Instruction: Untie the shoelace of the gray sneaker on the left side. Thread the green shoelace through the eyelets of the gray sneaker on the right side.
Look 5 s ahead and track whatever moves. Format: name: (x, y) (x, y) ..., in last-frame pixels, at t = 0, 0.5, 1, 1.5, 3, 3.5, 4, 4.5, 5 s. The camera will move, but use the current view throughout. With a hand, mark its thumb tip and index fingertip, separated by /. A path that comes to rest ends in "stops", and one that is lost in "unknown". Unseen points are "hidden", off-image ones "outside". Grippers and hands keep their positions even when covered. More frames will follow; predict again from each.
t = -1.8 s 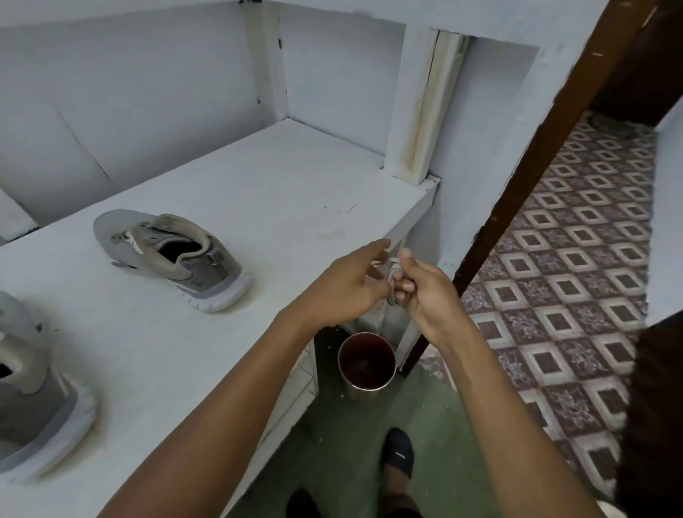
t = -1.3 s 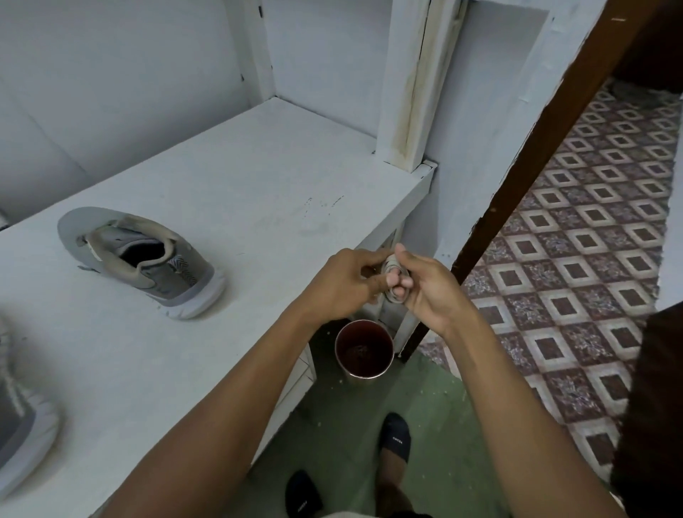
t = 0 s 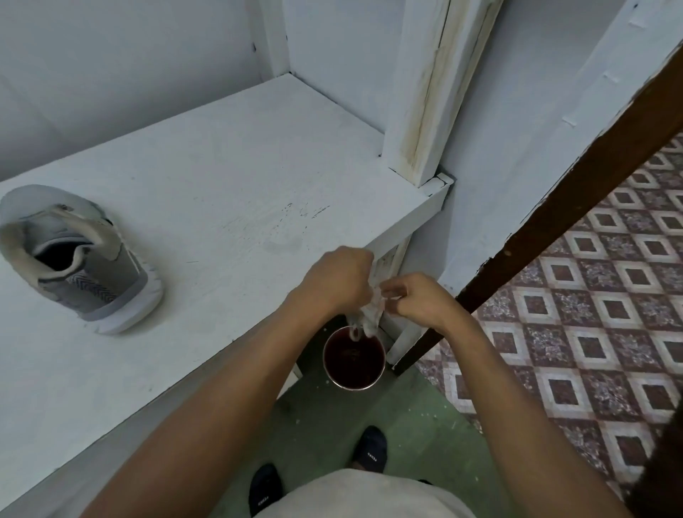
left hand: (360, 280)/(364, 267) (280, 179)/(296, 173) outside outside outside outside outside outside outside
right hand: (384, 304)/(379, 283) (338, 204)/(326, 208) outside outside outside outside outside outside outside

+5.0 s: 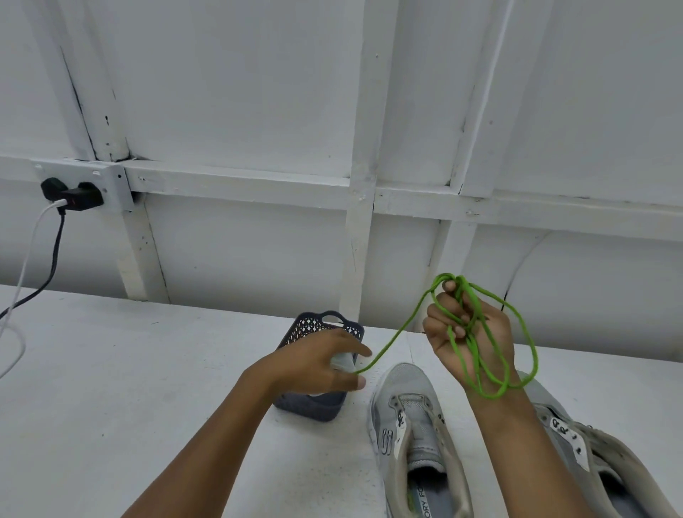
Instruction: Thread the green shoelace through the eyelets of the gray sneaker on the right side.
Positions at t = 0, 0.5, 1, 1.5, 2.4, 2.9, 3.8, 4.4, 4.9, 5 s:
gray sneaker: (592, 459) (592, 459) (592, 459) (592, 459) (621, 508) outside outside outside outside outside
clear plastic bag: (344, 363) (320, 371) stops
green shoelace: (475, 331) (450, 351) (478, 381) (493, 385) (495, 402) (525, 408) (556, 412) (509, 398) (496, 397) (496, 398)
left hand: (363, 375)/(369, 353) (381, 297)/(389, 297) (451, 306)/(459, 288) (473, 337)/(471, 333) (584, 422)/(567, 423) (598, 459)/(610, 465) (644, 375)/(607, 399) (575, 434)/(581, 441) (572, 438)/(565, 442) (575, 439)/(564, 442)
right hand: (450, 287)/(446, 287) (465, 324)/(460, 330) (480, 334)/(473, 342) (536, 345)/(526, 345) (626, 434)/(622, 434) (646, 466)/(661, 474) (637, 440)/(639, 445) (616, 447)/(615, 456) (605, 463)/(601, 461) (603, 463)/(598, 462)

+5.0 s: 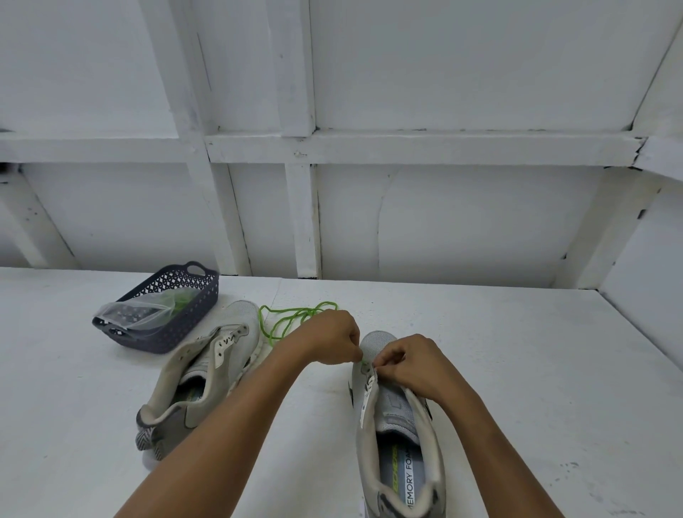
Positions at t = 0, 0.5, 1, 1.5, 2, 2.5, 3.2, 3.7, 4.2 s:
left hand: (357, 350)/(351, 354) (359, 349)/(350, 351) (359, 347)/(352, 350) (347, 355)/(349, 360) (352, 352)/(353, 357) (360, 358)/(364, 359) (360, 368)/(362, 362) (402, 359)/(403, 354) (418, 324)/(420, 331)
right hand: (376, 367)/(372, 367) (374, 366)/(369, 366) (378, 367)/(371, 368) (379, 368)/(374, 372) (371, 368)/(370, 367) (378, 369)/(370, 367) (389, 368)/(386, 368) (411, 350)/(406, 351) (409, 372)/(420, 360)

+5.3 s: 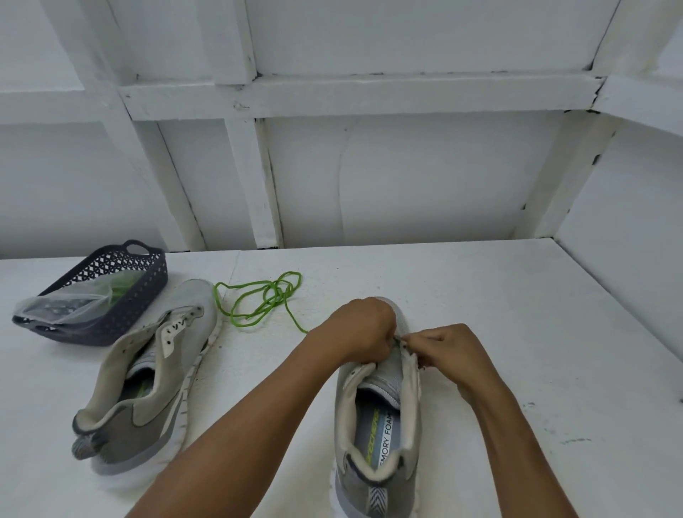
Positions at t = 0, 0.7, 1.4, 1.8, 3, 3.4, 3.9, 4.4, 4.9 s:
green shoelace: (261, 299) (262, 300) (264, 301) (274, 307) (380, 337) (381, 337) (379, 335) stops
left hand: (378, 340)/(373, 345) (395, 333)/(387, 334) (387, 349)/(385, 321) (386, 347)/(386, 323) (386, 346)/(385, 319) (387, 344)/(385, 321) (355, 313)/(354, 314) (333, 333)/(329, 344) (334, 329)/(330, 340)
right hand: (407, 343)/(403, 355) (404, 334)/(403, 344) (412, 347)/(420, 354) (404, 335)/(414, 342) (406, 310)/(410, 329) (389, 328)/(401, 338) (406, 340)/(414, 348) (412, 325)/(410, 330) (403, 319)/(409, 339)

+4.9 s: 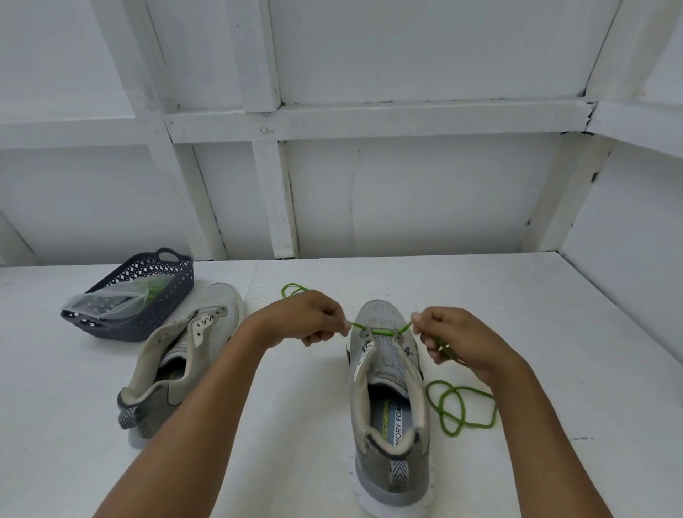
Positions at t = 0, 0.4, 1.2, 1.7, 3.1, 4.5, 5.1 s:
green shoelace: (382, 332) (385, 320) (378, 315) (371, 314) (375, 320) (362, 313) (366, 303)
left hand: (346, 327)/(342, 336) (375, 276)/(393, 274) (381, 265)/(390, 265) (381, 268)/(385, 282) (368, 237)/(377, 257) (366, 230)/(374, 249) (356, 225)/(375, 234)
right hand: (409, 317)/(415, 336) (401, 266)/(384, 269) (392, 280)/(387, 253) (375, 268)/(363, 260) (387, 239)/(379, 261) (384, 282)/(375, 295) (391, 283)/(383, 256)

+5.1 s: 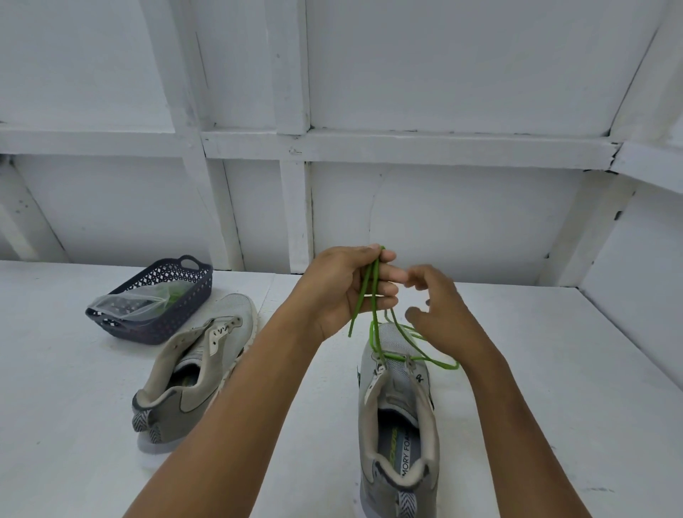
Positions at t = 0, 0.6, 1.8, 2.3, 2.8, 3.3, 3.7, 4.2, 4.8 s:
green shoelace: (382, 326) (373, 312) (396, 340) (397, 333) (406, 336) (407, 336) (409, 337) (396, 328) (393, 327)
left hand: (377, 249)/(395, 259) (355, 243)/(374, 248) (360, 271)/(370, 276) (395, 272)/(395, 298) (402, 285)/(402, 303) (402, 287)/(400, 318) (406, 289)/(394, 317) (401, 250)/(405, 246) (403, 246)/(407, 247)
right hand: (407, 308)/(400, 280) (370, 338)/(371, 314) (396, 295)/(389, 282) (405, 268)/(406, 255) (414, 256)/(421, 243) (417, 257)/(400, 254) (412, 258)/(400, 261) (404, 260)/(392, 260) (401, 252)/(387, 264)

